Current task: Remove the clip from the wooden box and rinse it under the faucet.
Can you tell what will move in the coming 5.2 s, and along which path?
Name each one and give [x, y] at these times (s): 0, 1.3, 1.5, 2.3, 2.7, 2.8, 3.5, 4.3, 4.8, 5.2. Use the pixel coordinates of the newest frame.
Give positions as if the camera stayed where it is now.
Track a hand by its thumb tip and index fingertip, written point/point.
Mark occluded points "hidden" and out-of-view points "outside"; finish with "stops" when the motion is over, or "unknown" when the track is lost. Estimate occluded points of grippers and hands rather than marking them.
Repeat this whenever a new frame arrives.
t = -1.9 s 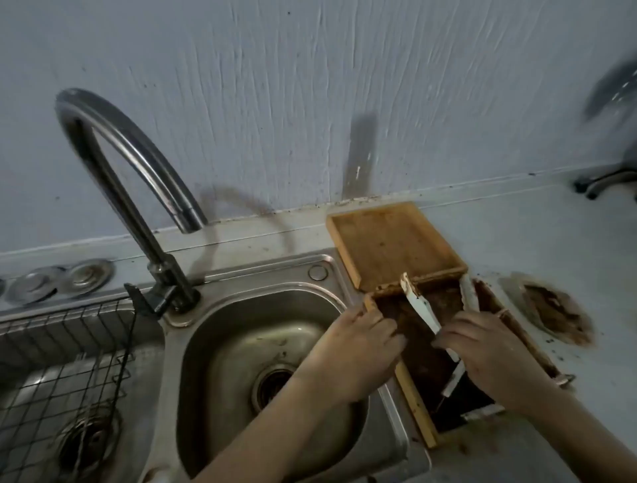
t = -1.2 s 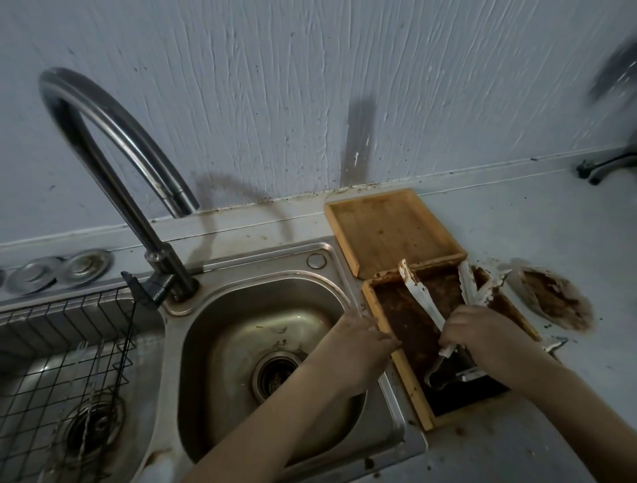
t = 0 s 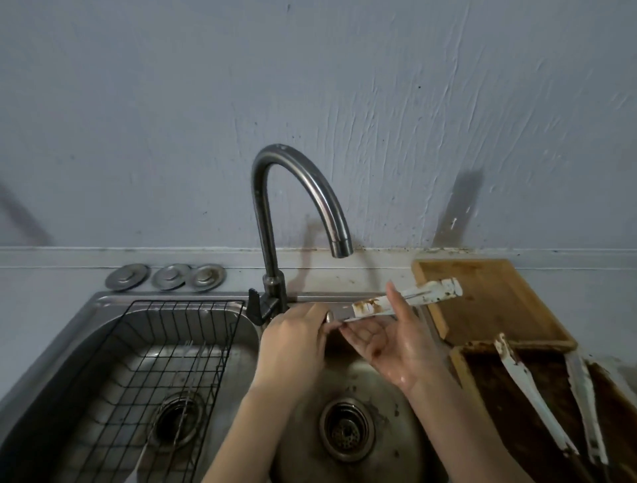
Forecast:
white tongs with metal hinge: [398, 302] [401, 306] [403, 304] [403, 304] [398, 304] [394, 307] [393, 311] [361, 302] [356, 298] [350, 286]
left hand: [327, 320]/[324, 319] [252, 293]/[254, 295] [252, 295]/[255, 297] [246, 302]/[251, 299] [256, 307]/[236, 296] [277, 316]/[258, 297] [333, 327]/[340, 339] [311, 325]/[316, 347] [324, 332]/[327, 358] [330, 337]/[336, 352]
right hand: [384, 284]/[350, 297] [377, 286]/[365, 299] [378, 285]/[366, 298] [381, 283]/[368, 295] [372, 289]/[363, 299] [366, 296]/[359, 304] [366, 301]/[361, 313] [319, 312]/[315, 322] [322, 308]/[320, 321] [332, 279]/[330, 294]

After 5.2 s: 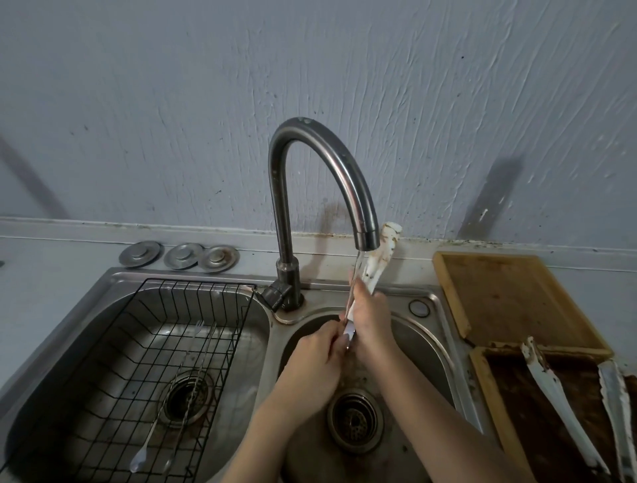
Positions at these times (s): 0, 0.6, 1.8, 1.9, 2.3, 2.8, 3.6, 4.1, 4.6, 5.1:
white tongs with metal hinge: [369, 279] [343, 310] [361, 338] [361, 338] [359, 337] [382, 341] [389, 348] [396, 349] [388, 348] [383, 350]
left hand: [346, 332]/[351, 348] [354, 329]/[361, 329] [347, 331]/[373, 356] [362, 342]/[372, 356] [340, 326]/[358, 352] [363, 340]/[367, 351] [346, 334]/[357, 347] [335, 325]/[360, 347] [350, 330]/[359, 340] [335, 309]/[350, 335]
right hand: [350, 269]/[347, 285] [348, 301]/[362, 319] [365, 341]/[378, 325] [365, 346]/[379, 322] [358, 360]/[370, 315] [383, 372]/[395, 308] [416, 389]/[410, 317] [429, 392]/[415, 322] [417, 384]/[406, 331] [412, 384]/[402, 366]

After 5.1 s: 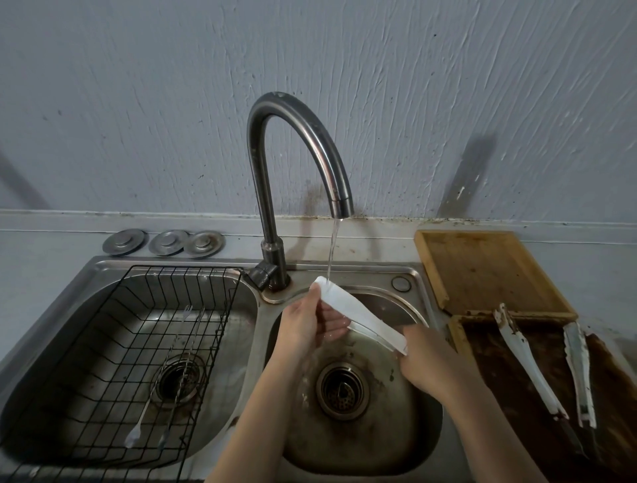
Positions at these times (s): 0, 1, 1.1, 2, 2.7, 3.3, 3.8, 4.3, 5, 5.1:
white tongs with metal hinge: [365, 320] [312, 271] [311, 262] [345, 298] [334, 311] [333, 324] [337, 323] [352, 327] [358, 328] [359, 328]
left hand: [319, 283]/[334, 307] [295, 274]/[296, 266] [296, 280]/[295, 274] [345, 297]/[343, 311] [340, 307]/[353, 324] [330, 317]/[336, 334] [338, 326]/[339, 339] [331, 315]/[337, 335] [313, 300]/[324, 322] [325, 304]/[330, 330]
right hand: [393, 350]/[384, 336] [326, 274]/[328, 288] [332, 263]/[325, 285] [348, 295]/[357, 305] [344, 317]/[348, 313] [340, 326]/[350, 350] [348, 327]/[360, 350] [367, 336]/[385, 359] [374, 346]/[394, 362] [375, 351]/[395, 365]

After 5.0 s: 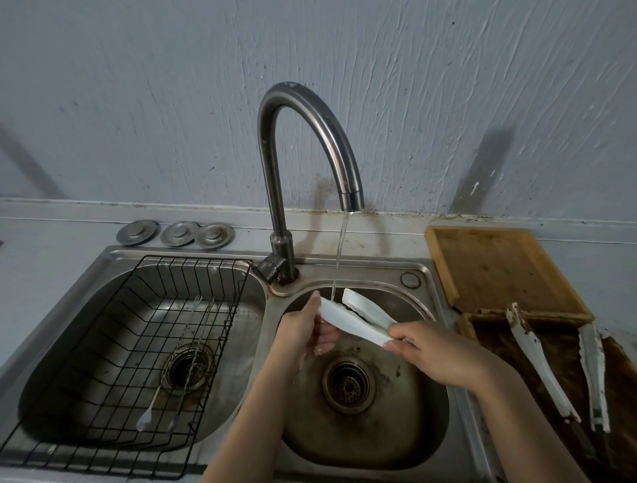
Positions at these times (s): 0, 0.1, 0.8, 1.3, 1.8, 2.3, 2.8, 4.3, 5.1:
white tongs with metal hinge: [365, 323] [366, 323] [386, 300] [380, 301] [368, 305] [342, 304] [343, 311] [339, 298] [334, 270]
left hand: [320, 294]/[331, 316] [332, 298]/[338, 325] [337, 312]/[349, 311] [334, 295]/[335, 289] [322, 279]/[329, 291] [329, 269]/[335, 274] [332, 271]/[330, 267] [330, 318]/[335, 313] [317, 286]/[331, 278]
right hand: [381, 342]/[401, 359] [382, 346]/[402, 361] [425, 310]/[427, 301] [418, 322]/[420, 311] [371, 329]/[378, 312] [350, 288]/[347, 339] [359, 306]/[351, 328] [330, 229]/[322, 242] [310, 254]/[322, 246]

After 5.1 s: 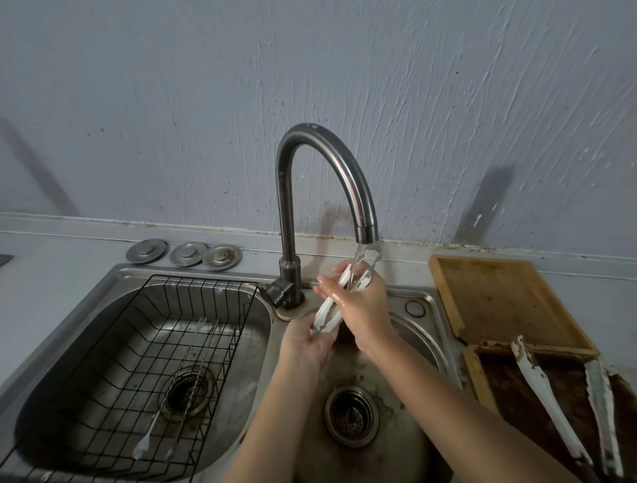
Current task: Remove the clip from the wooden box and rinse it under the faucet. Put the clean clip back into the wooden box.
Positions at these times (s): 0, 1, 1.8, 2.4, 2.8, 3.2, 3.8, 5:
white tongs with metal hinge: [342, 297] [338, 300] [334, 316] [347, 319] [362, 313] [361, 373] [398, 329] [485, 300]
left hand: [325, 312]/[338, 304] [299, 307]/[306, 301] [276, 303]/[259, 292] [267, 286]/[262, 288] [272, 289]/[261, 279] [271, 290]/[260, 280] [332, 317]/[310, 295] [455, 340]/[465, 312]
right hand: [320, 281]/[333, 273] [363, 268]/[365, 269] [335, 326]/[346, 307] [347, 293]/[327, 316] [366, 287]/[345, 317] [357, 359]/[373, 371] [385, 332]/[404, 343] [506, 291]/[523, 276]

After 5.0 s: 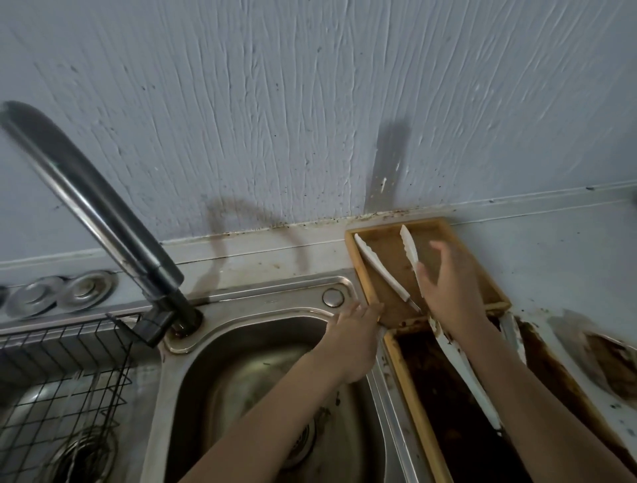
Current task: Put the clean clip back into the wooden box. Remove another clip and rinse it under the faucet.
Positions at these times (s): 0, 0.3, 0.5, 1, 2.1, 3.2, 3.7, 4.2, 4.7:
white tongs with metal hinge: [483, 383] [483, 383] [483, 383] [499, 375] [275, 331] [258, 330] [259, 331] [260, 329] [259, 304]
metal faucet lever handle: [142, 329] [142, 329] [142, 329] [142, 329] [137, 320] [137, 333] [134, 337] [132, 339] [122, 346]
left hand: [371, 332]/[380, 296] [390, 368]/[401, 331] [397, 391]/[409, 357] [400, 400]/[406, 374] [125, 310]/[134, 307] [108, 317]/[120, 338] [109, 320]/[121, 340] [108, 327]/[128, 338] [208, 354]/[218, 341]
right hand: [417, 264]/[432, 244] [489, 346]/[491, 336] [478, 383]/[490, 377] [480, 390]/[488, 387] [271, 339]/[270, 331] [257, 337]/[258, 337] [255, 337]/[257, 335] [257, 336]/[259, 333] [245, 322]/[252, 320]

